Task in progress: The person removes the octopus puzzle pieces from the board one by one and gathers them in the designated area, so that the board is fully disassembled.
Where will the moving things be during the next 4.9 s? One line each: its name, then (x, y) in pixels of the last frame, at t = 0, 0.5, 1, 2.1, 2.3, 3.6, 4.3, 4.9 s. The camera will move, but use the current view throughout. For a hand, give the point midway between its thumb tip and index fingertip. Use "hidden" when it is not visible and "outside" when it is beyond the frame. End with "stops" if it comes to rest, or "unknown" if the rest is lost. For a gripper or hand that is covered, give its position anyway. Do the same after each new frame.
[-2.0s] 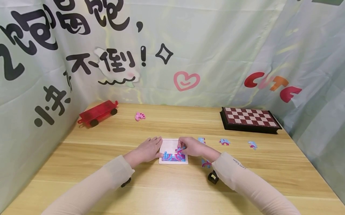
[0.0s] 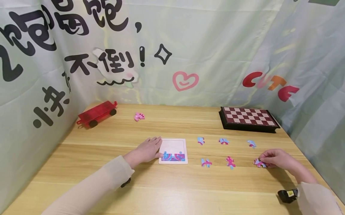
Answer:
blue puzzle corner piece: (165, 156) (165, 156) (165, 156) (165, 156) (165, 156) (165, 155) (173, 153) (205, 178)
right hand: (265, 161) (266, 161) (261, 156) (178, 153) (172, 154) (169, 154) (177, 150) (209, 176)

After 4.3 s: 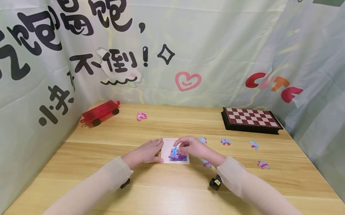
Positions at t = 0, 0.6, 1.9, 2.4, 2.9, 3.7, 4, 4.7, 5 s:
blue puzzle corner piece: (175, 153) (207, 178) (212, 192) stops
right hand: (179, 149) (210, 176) (202, 167) (184, 156) (179, 156) (180, 157) (180, 157) stops

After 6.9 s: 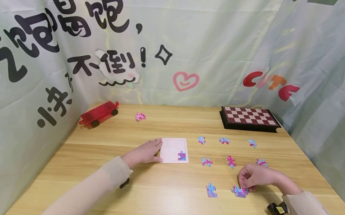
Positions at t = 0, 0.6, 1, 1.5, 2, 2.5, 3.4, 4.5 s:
right hand: (248, 189) (240, 176) (211, 155) (188, 154) (185, 156) (185, 153) (186, 153) unknown

